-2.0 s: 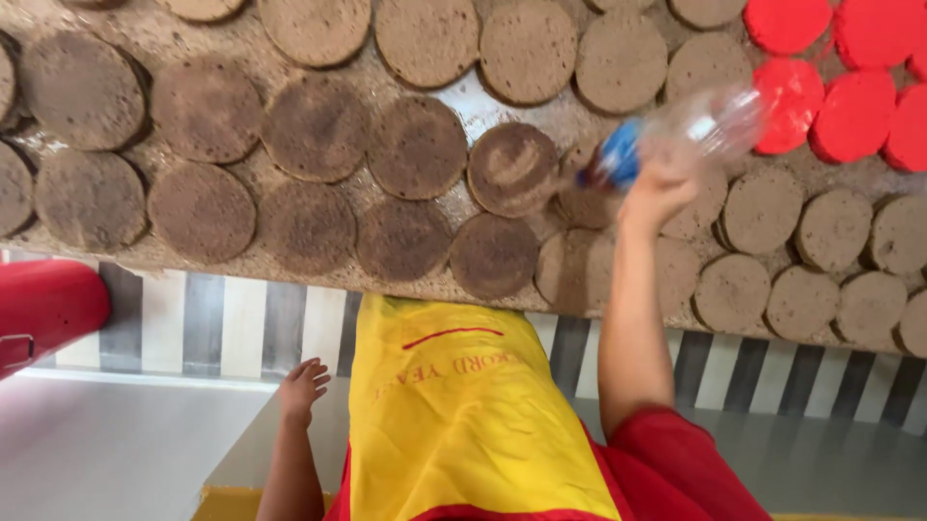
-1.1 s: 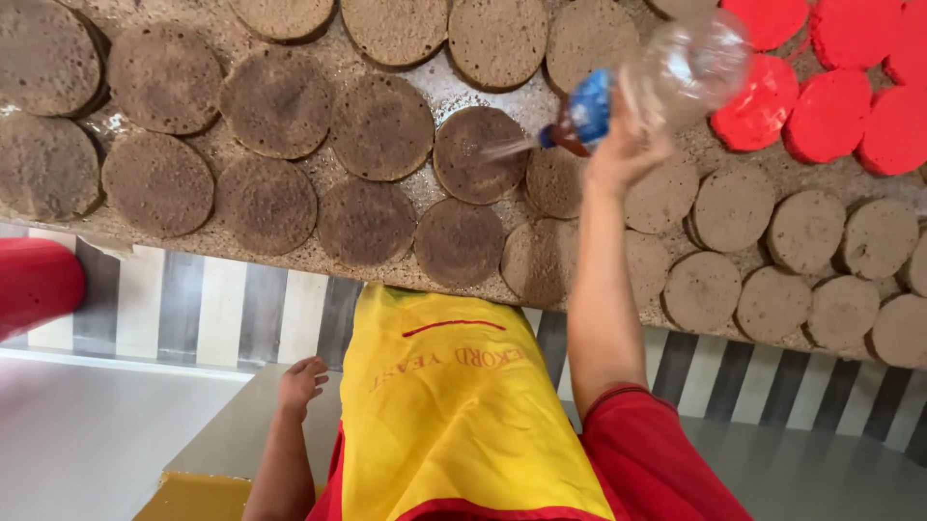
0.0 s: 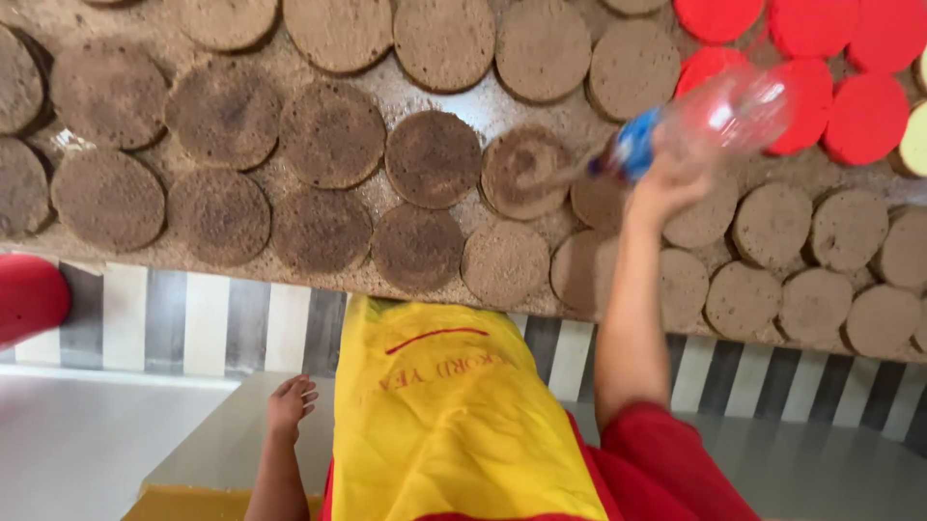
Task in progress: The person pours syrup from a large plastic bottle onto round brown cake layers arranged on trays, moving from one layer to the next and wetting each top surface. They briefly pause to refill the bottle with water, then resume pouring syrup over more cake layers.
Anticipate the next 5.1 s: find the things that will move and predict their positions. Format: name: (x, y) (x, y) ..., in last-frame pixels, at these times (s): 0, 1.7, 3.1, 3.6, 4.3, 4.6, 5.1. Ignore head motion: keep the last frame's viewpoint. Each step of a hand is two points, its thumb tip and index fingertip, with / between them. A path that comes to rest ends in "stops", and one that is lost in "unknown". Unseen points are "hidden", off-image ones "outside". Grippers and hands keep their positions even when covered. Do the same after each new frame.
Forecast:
clear plastic bottle with blue label: (695, 127) hidden (667, 209) (634, 216) (707, 268) (711, 213) (666, 243)
left hand: (304, 378)/(309, 373) (340, 400)/(344, 394) (312, 370)/(318, 366) (442, 334)/(446, 328) (409, 343)/(415, 336) (359, 404)/(363, 405) (358, 398)/(361, 394)

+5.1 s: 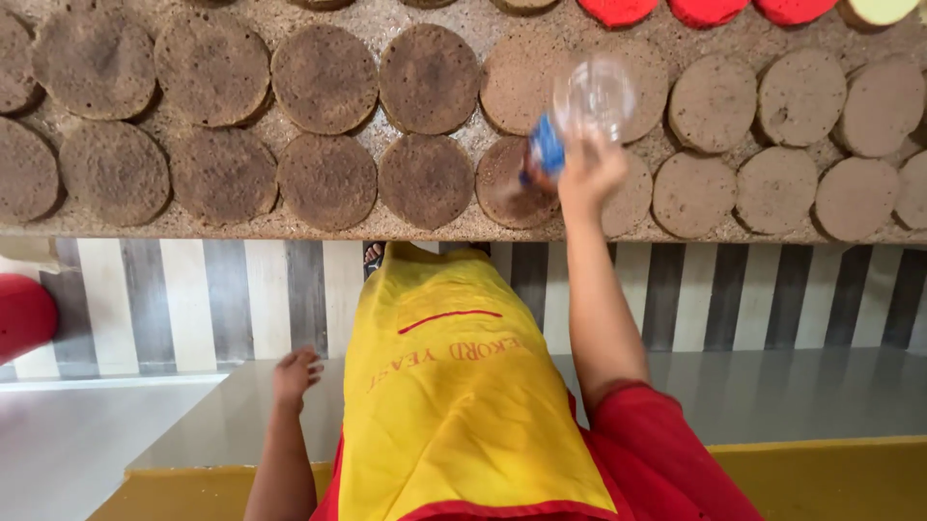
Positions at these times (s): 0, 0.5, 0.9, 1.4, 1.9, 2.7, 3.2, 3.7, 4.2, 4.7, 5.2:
clear plastic bottle with blue label: (577, 123) (688, 117) (755, 85) outside outside outside outside outside outside outside outside
left hand: (309, 351)/(314, 347) (327, 347)/(330, 344) (350, 358)/(354, 354) (323, 323)/(329, 318) (297, 345)/(303, 342) (351, 336)/(355, 332) (375, 345)/(379, 340) (322, 300)/(328, 297) (403, 349)/(405, 346) (419, 354)/(421, 351) (420, 342)/(419, 338)
right hand: (591, 123)/(592, 120) (658, 126)/(671, 121) (725, 92)/(727, 92) outside outside outside outside outside outside outside outside

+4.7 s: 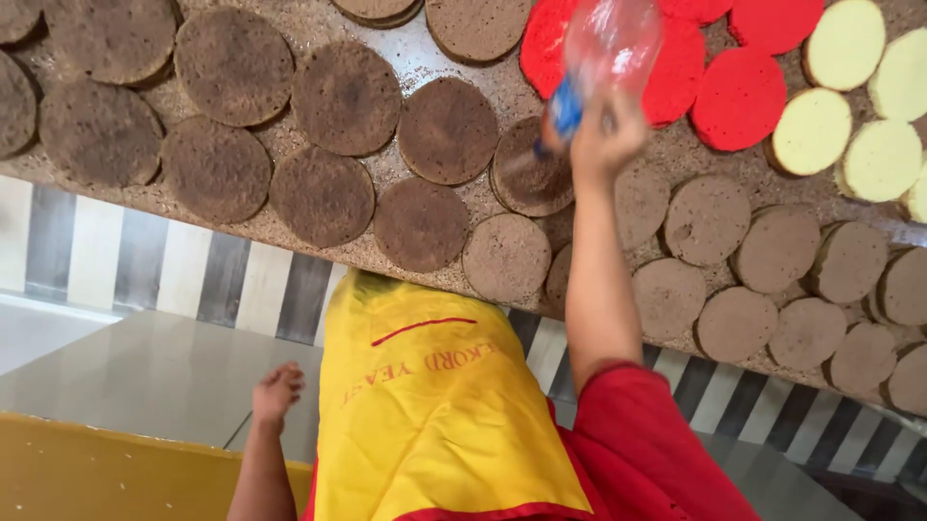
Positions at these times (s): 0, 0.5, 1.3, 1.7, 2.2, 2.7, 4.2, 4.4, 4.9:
clear plastic bottle with blue label: (600, 65) (700, 92) (726, 184) outside outside outside hidden hidden hidden
left hand: (292, 366)/(298, 362) (294, 356)/(297, 350) (235, 302)/(234, 287) outside outside outside outside unknown
right hand: (611, 83)/(602, 95) (678, 82)/(666, 89) (701, 167)/(689, 143) outside outside outside unknown

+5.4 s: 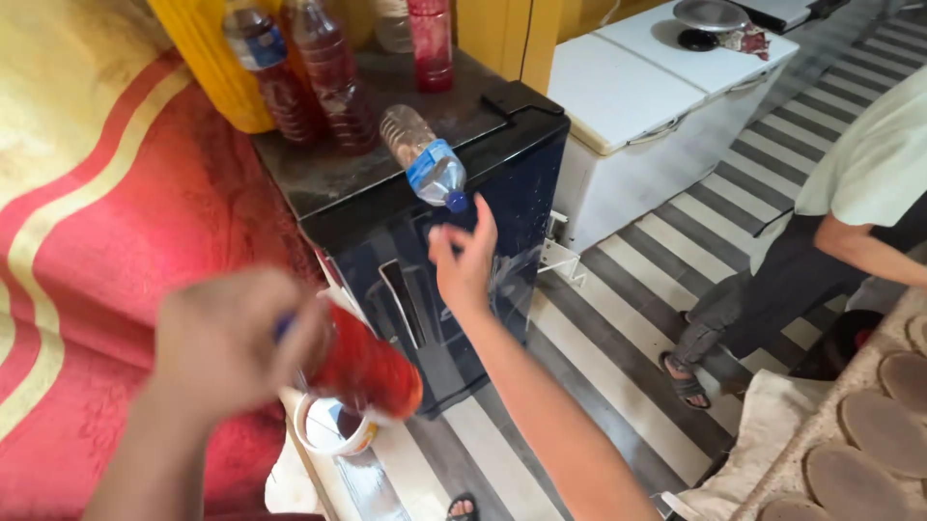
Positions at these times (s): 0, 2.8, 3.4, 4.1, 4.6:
unlabeled plastic syrup bottle with blue cap: (352, 362) outside outside outside outside
left hand: (323, 299)/(289, 318) outside outside outside outside
right hand: (433, 234)/(477, 195) outside outside outside outside

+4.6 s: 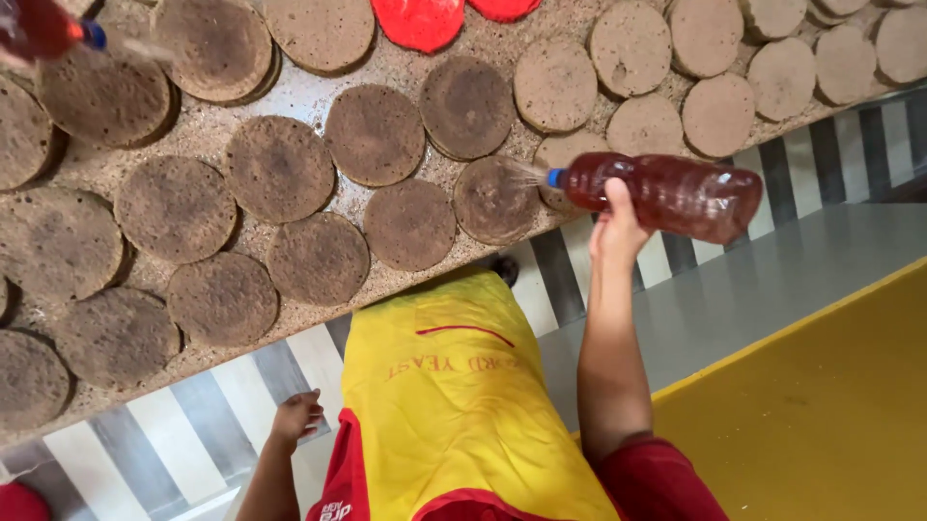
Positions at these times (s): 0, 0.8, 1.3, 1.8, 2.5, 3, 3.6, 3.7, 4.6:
unlabeled plastic syrup bottle with blue cap: (659, 194) (758, 194) (742, 178) (785, 146) (703, 10) (741, 49) (792, 134) (872, 109) (822, 87)
left hand: (319, 388)/(321, 398) (406, 365)/(406, 371) (437, 369)/(437, 374) (454, 383)/(453, 387) (427, 358)/(428, 364) (413, 345)/(417, 350) (460, 330)/(459, 333) (463, 334)/(462, 338) (506, 325)/(501, 331)
right hand: (614, 188)/(650, 173) (697, 189)/(729, 150) (694, 185)/(716, 153) (743, 148)/(763, 125) (653, 17)/outside (682, 62)/(721, 16) (738, 154)/(730, 119) (793, 125)/(794, 87) (773, 92)/(801, 67)

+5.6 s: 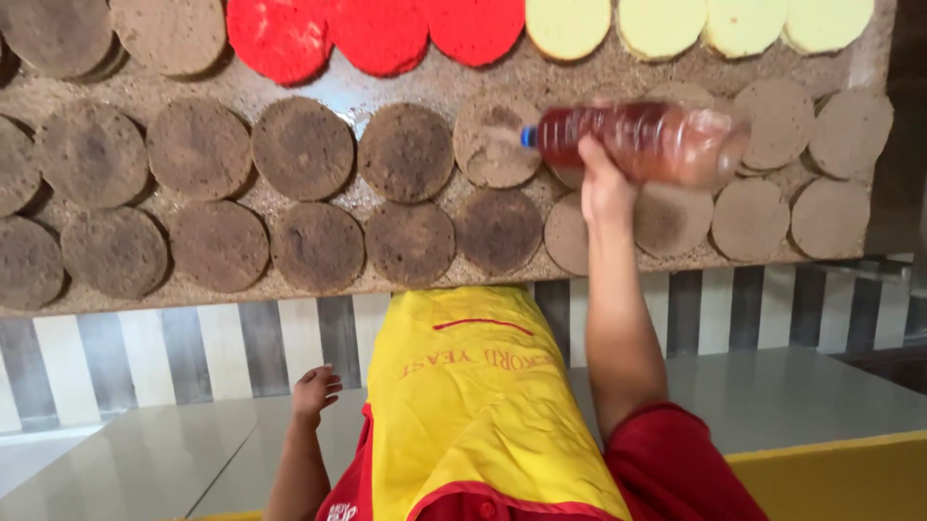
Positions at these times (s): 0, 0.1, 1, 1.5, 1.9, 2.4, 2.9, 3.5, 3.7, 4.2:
unlabeled plastic syrup bottle with blue cap: (637, 140) (649, 156) (667, 157) (808, 140) (767, 94) (747, 109) (886, 175) (756, 196) (693, 255) (726, 270)
left hand: (332, 365)/(334, 368) (321, 357)/(325, 358) (317, 341)/(321, 345) (367, 356)/(367, 361) (406, 355)/(404, 358) (427, 369)/(424, 373) (449, 387)/(447, 390) (423, 362)/(423, 362) (419, 370)/(419, 370) (397, 364)/(399, 365)
right hand: (583, 145)/(621, 108) (591, 153)/(619, 120) (615, 154)/(633, 131) (734, 133)/(773, 101) (727, 91)/(755, 68) (703, 115)/(736, 94) (831, 170)/(836, 129) (711, 196)/(723, 178) (653, 255)/(675, 223) (680, 266)/(702, 240)

